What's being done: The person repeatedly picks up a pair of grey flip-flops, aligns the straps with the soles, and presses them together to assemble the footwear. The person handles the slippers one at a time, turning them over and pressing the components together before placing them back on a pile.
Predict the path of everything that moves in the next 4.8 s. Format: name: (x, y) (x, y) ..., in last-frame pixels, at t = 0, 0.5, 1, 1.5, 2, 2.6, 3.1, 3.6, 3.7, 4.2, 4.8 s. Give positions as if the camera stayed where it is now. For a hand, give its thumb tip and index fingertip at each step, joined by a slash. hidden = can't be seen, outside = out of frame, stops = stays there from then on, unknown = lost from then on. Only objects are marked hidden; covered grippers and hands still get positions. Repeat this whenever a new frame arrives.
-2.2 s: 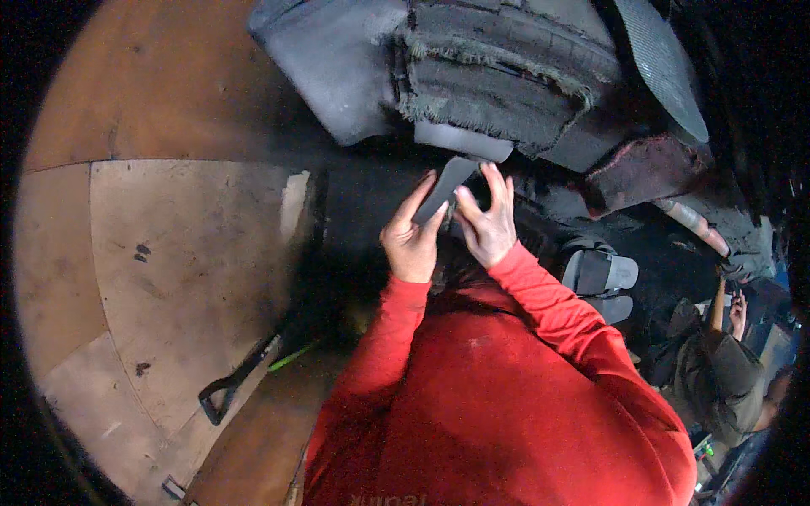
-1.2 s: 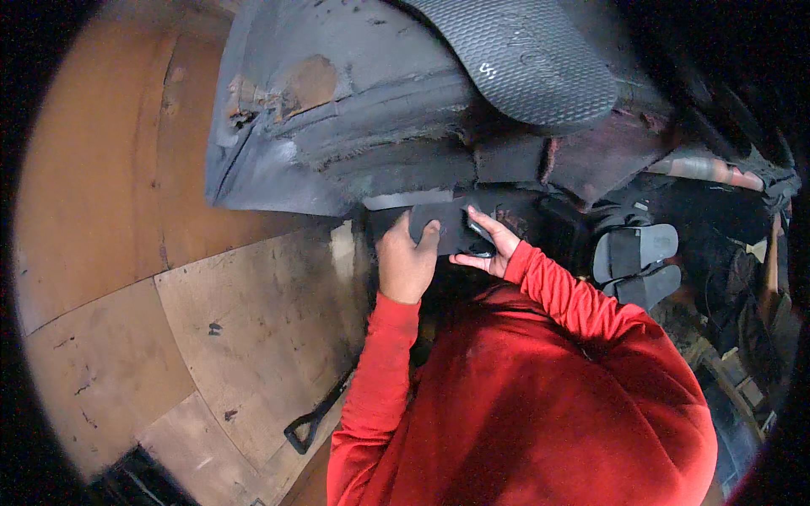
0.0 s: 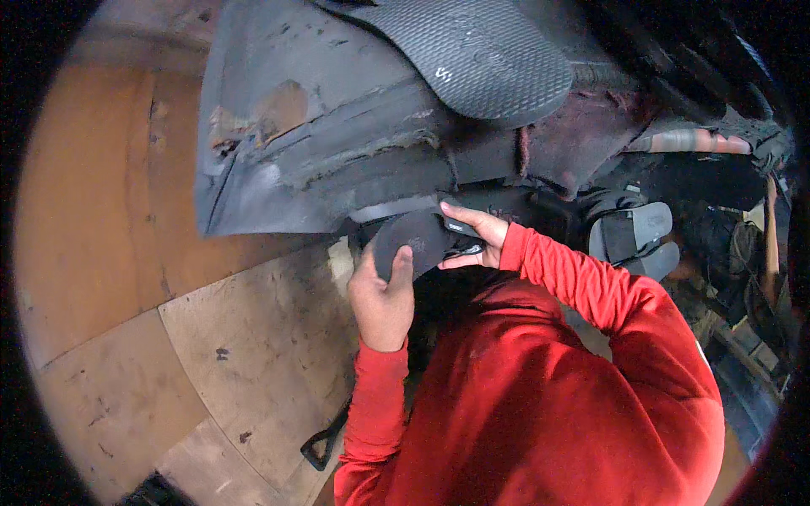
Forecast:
grey slide sandal: (424, 240) (411, 288) (410, 282) (435, 278) (413, 292) (436, 272) (421, 235) (404, 249) (400, 250) (426, 248) (413, 235)
left hand: (405, 249)/(393, 231) (397, 354)/(378, 336) (426, 275)/(403, 224) (446, 291)/(428, 241) (421, 299)/(393, 237) (439, 278)/(430, 233) (429, 259)/(410, 233) (404, 247)/(394, 233) (406, 249)/(394, 232) (424, 240)/(410, 219) (416, 245)/(396, 221)
right hand: (448, 204)/(434, 219) (426, 257)/(438, 208) (416, 252)/(404, 222) (431, 264)/(422, 227) (417, 263)/(404, 252) (430, 242)/(427, 218) (434, 267)/(407, 244) (414, 308)/(398, 255) (415, 317)/(397, 262) (437, 283)/(420, 223) (431, 270)/(402, 239)

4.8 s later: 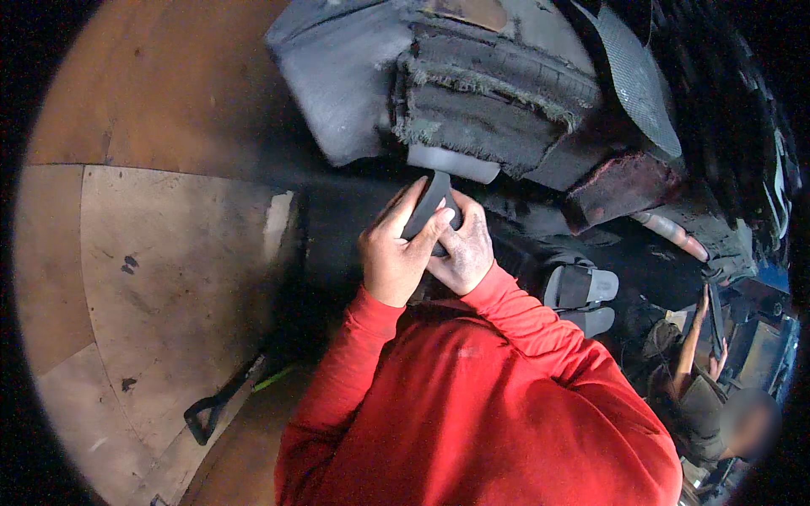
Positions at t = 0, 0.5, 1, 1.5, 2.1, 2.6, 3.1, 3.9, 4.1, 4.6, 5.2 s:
grey slide sandal: (433, 206) (424, 215) (442, 208) (428, 217) (400, 222) (479, 247) (365, 258) (421, 248) (431, 221) (372, 249) (426, 249)
left hand: (442, 215)/(425, 184) (443, 193)/(419, 195) (445, 212)/(431, 185) (437, 196)/(428, 192) (355, 280)/(348, 250) (379, 235)/(397, 215) (323, 344)/(298, 308) (436, 211)/(433, 201) (433, 212)/(424, 190) (372, 314)/(337, 270) (436, 204)/(431, 194)
right hand: (420, 251)/(423, 204) (404, 268)/(413, 215) (441, 252)/(435, 206) (420, 259)/(430, 215) (397, 279)/(344, 255) (533, 253)/(517, 231) (421, 210)/(394, 191) (479, 224)/(464, 219) (445, 251)/(404, 270) (434, 199)/(405, 195) (453, 205)/(430, 194)

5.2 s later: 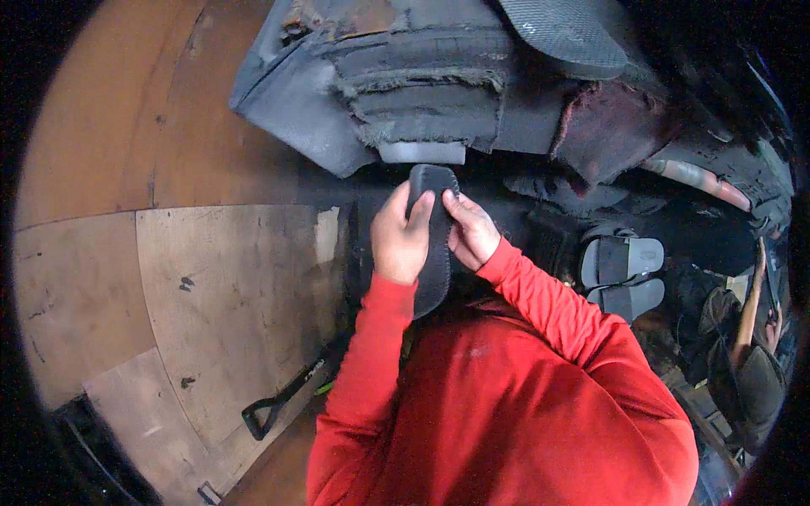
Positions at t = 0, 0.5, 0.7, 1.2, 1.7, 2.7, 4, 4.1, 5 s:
grey slide sandal: (432, 238) (447, 199) (463, 187) (459, 251) (407, 214) (402, 212) (434, 104) (432, 106) (402, 52)
grey slide sandal: (563, 29) (563, 29) (563, 29) (563, 29) (563, 29) (563, 29) (544, 105) stops
left hand: (429, 194)/(427, 186) (438, 204)/(431, 188) (429, 210)/(418, 193) (383, 231)/(396, 224) (411, 195)/(395, 182) (345, 225)/(347, 207) (422, 230)/(379, 166) (424, 228)/(384, 161) (494, 110)/(458, 109)
right hand: (451, 192)/(431, 186) (456, 242)/(455, 192) (477, 227)/(451, 188) (511, 245)/(501, 229) (416, 265)/(429, 202) (434, 228)/(392, 202) (529, 235)/(554, 174) (527, 225)/(551, 168) (499, 235)/(553, 164)

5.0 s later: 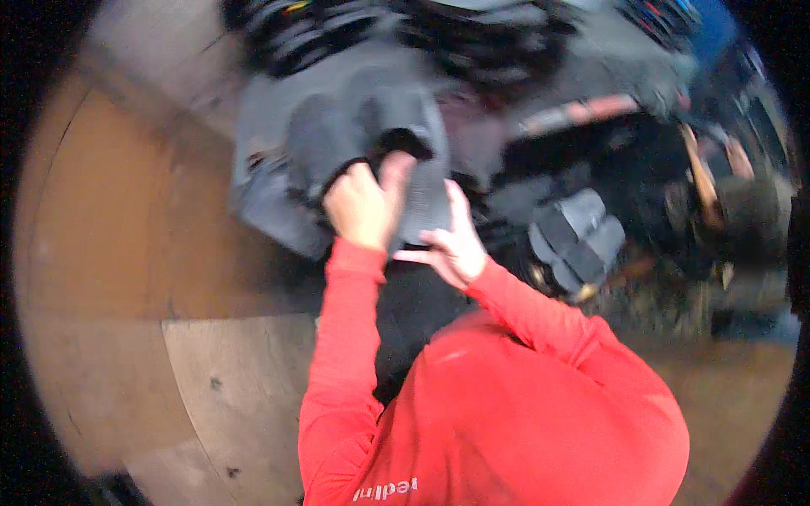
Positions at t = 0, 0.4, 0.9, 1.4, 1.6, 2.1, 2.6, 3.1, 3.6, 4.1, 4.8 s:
grey slide sandal: (327, 158) (481, 221) (563, 248) (557, 247) (559, 246) (558, 247) (563, 249) (580, 242) stops
grey slide sandal: (408, 145) (535, 274) (558, 233) (603, 238) (602, 234) (595, 222) stops
grey thong flip-flop: outside outside outside outside outside outside outside (465, 101) (391, 272) (386, 256) (386, 253)
left hand: (383, 165)/(366, 176) (501, 253)/(509, 240) (553, 229)/(545, 248) (524, 295)/(525, 277) (447, 289)/(447, 275) (441, 282)/(447, 278) (437, 102)/(448, 113) (456, 232)/(435, 205) (386, 264)/(384, 256) (379, 230)/(374, 229) (379, 233)/(373, 238)
right hand: (424, 239)/(440, 179) (580, 274)/(573, 261) (579, 284)/(588, 282) (599, 264)/(596, 267) (594, 260)/(599, 268) (575, 271)/(585, 278) (581, 281)/(600, 293) (583, 155)/(514, 105) (410, 315)/(386, 262) (399, 286)/(372, 246) (395, 286)/(385, 264)

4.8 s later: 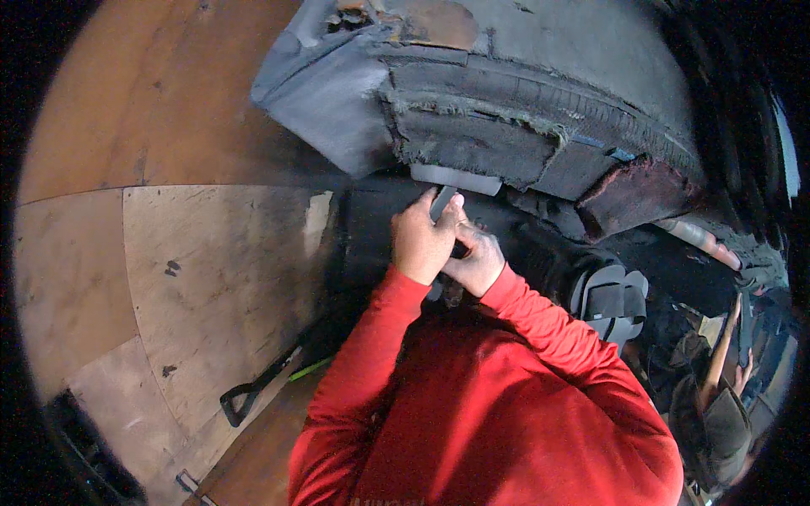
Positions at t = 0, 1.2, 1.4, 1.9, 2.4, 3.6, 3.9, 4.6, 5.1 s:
grey thong flip-flop: (444, 213) (445, 221) (455, 217) (442, 242) (420, 244) (416, 260) (411, 290) (459, 224) (417, 273)
left hand: (458, 200)/(444, 192) (459, 213)/(445, 199) (464, 204)/(450, 191) (426, 278)/(416, 241) (418, 276)/(402, 238) (398, 313)/(381, 269) (403, 377)/(372, 325) (468, 228)/(457, 197) (392, 340)/(375, 301)
right hand: (434, 259)/(435, 225) (436, 271)/(435, 226) (452, 258)/(451, 209) (449, 279)/(433, 257) (445, 194)/(428, 181) (454, 218)/(438, 208) (443, 257)/(442, 206) (478, 212)/(454, 223) (452, 235)/(439, 205)

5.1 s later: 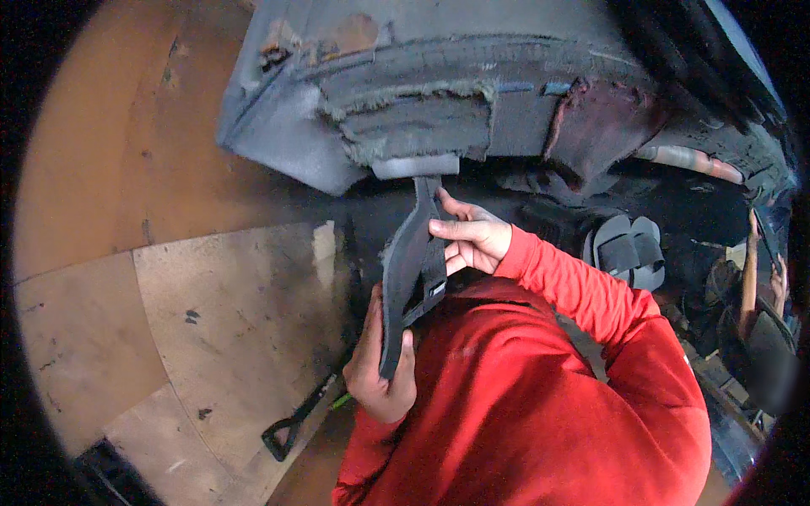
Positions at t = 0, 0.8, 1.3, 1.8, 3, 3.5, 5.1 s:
grey thong flip-flop: (410, 268) (427, 262) (436, 205) (409, 278) (425, 206) (441, 230) (431, 215)
left hand: (398, 337)/(373, 302) (440, 215)/(434, 189) (440, 215)/(416, 193) (410, 219)/(406, 195) (431, 203)/(406, 183) (441, 186)/(424, 191) (426, 209)/(420, 195)
right hand: (433, 224)/(419, 201) (433, 258)/(431, 191) (445, 221)/(436, 203) (420, 285)/(403, 214) (429, 244)/(421, 211) (438, 256)/(430, 211) (456, 198)/(444, 207)

